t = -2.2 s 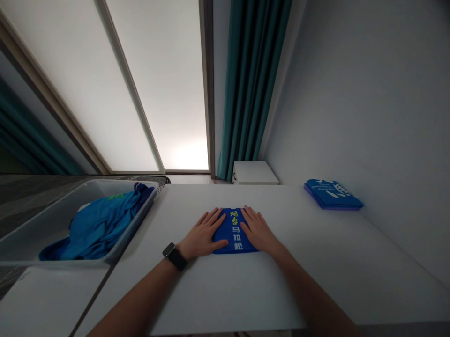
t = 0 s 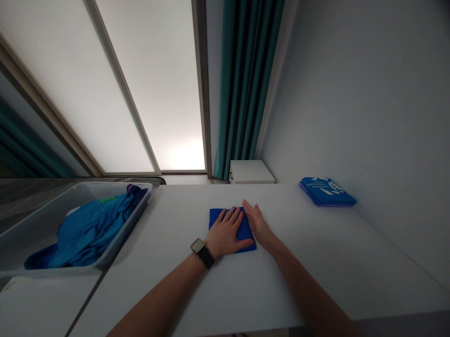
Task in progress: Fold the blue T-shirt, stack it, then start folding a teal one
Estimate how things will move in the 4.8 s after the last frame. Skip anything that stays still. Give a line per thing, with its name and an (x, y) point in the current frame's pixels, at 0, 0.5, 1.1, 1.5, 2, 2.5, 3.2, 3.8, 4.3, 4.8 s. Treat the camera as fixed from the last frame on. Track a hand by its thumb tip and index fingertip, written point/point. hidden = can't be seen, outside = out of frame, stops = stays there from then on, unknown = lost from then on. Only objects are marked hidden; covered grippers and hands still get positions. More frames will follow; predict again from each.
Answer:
left hand: (253, 243)/(246, 212) (255, 249)/(246, 212) (207, 197)/(214, 190) (207, 203)/(217, 198) (224, 215)/(223, 199) (232, 239)/(231, 217) (215, 236)/(220, 219) (213, 240)/(216, 219) (212, 241)/(215, 223) (212, 241)/(214, 223)
right hand: (256, 204)/(243, 199) (260, 204)/(245, 196) (264, 202)/(250, 195) (252, 203)/(242, 198) (244, 215)/(242, 204) (247, 216)/(245, 204) (252, 214)/(248, 207) (243, 211)/(243, 202) (240, 210)/(241, 201) (242, 212)/(242, 210)

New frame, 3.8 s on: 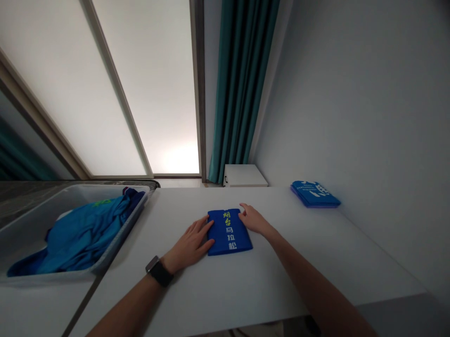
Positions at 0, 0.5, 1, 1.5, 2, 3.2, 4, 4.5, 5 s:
blue T-shirt with yellow and white lettering: (229, 231) (229, 231) (229, 231) (229, 231) (229, 231) (229, 232) (249, 225) (265, 222) (295, 222)
left hand: (212, 240)/(214, 221) (211, 242)/(213, 224) (211, 242)/(213, 224) (210, 242)/(213, 225) (210, 242)/(213, 225) (219, 216)/(224, 215) (246, 200)/(247, 207) (259, 198)/(260, 204) (288, 199)/(286, 206)
right hand: (240, 213)/(239, 204) (237, 212)/(237, 204) (239, 213)/(238, 212) (237, 211)/(238, 214) (224, 212)/(229, 212) (222, 221)/(224, 216) (255, 209)/(257, 209) (278, 208)/(269, 209) (308, 205)/(303, 210)

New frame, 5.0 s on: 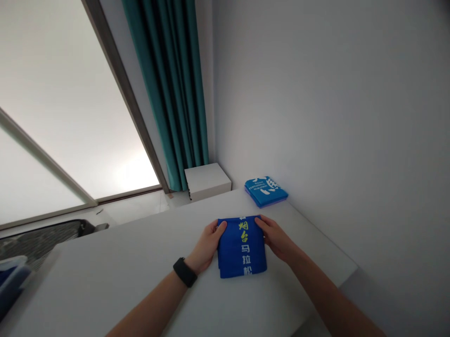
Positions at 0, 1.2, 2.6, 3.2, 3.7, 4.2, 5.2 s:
blue T-shirt with yellow and white lettering: (241, 246) (270, 223) (264, 194) (264, 189) (264, 186) stops
left hand: (229, 222)/(231, 227) (257, 204)/(258, 208) (253, 184)/(247, 185) (260, 188)/(254, 188) (260, 188)/(255, 186) (256, 186)/(245, 178) (269, 191)/(270, 183)
right hand: (253, 219)/(251, 223) (275, 214)/(270, 211) (277, 195)/(280, 194) (275, 191)/(274, 190) (280, 188)/(277, 192) (288, 193)/(284, 199) (283, 196)/(283, 187)

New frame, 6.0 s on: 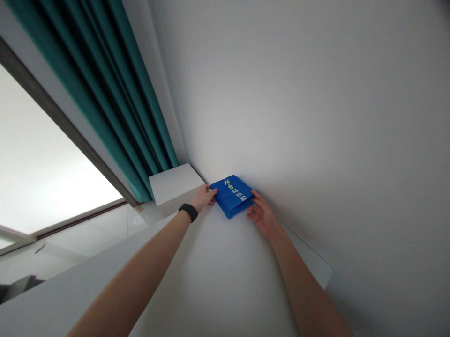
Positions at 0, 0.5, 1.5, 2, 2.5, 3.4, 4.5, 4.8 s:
left hand: (220, 190)/(215, 190) (220, 188)/(216, 188) (248, 193)/(245, 183) (250, 197)/(243, 183) (227, 195)/(222, 183) (225, 201)/(221, 187) (231, 205)/(222, 188) unknown
right hand: (255, 200)/(253, 191) (255, 200)/(253, 191) (258, 209)/(258, 197) unknown

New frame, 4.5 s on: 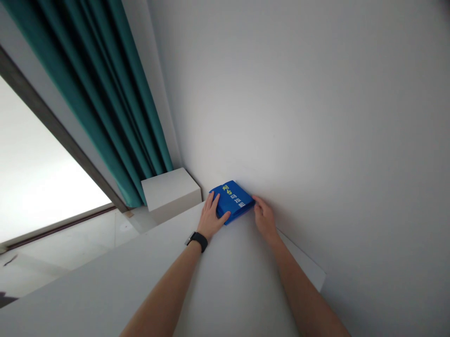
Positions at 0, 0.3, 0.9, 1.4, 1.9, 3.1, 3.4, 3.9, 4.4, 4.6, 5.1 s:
right hand: (255, 204)/(249, 196) (231, 196)/(227, 186) (219, 196)/(218, 186) (220, 198)/(218, 186) (234, 208)/(232, 196) (250, 219)/(244, 206) (250, 219)/(244, 205) (245, 224)/(235, 210) (252, 218)/(248, 203) (254, 217)/(252, 204) (250, 231)/(244, 218)

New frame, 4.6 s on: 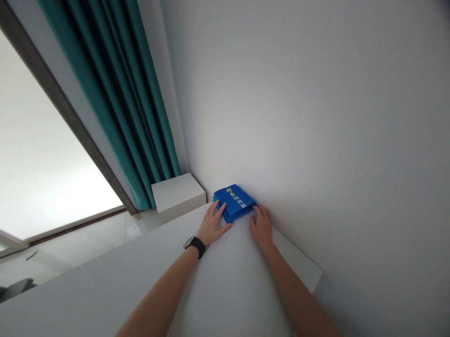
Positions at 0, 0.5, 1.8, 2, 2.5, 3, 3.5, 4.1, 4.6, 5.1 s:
left hand: (230, 224)/(226, 204) (227, 240)/(229, 220) (188, 285)/(193, 279) (182, 287)/(185, 285) (122, 323)/(127, 317) outside outside outside unknown
right hand: (255, 217)/(253, 206) (250, 230)/(245, 218) (213, 273)/(205, 261) (209, 275)/(202, 265) (165, 292)/(160, 282) outside/(79, 335) outside outside outside outside

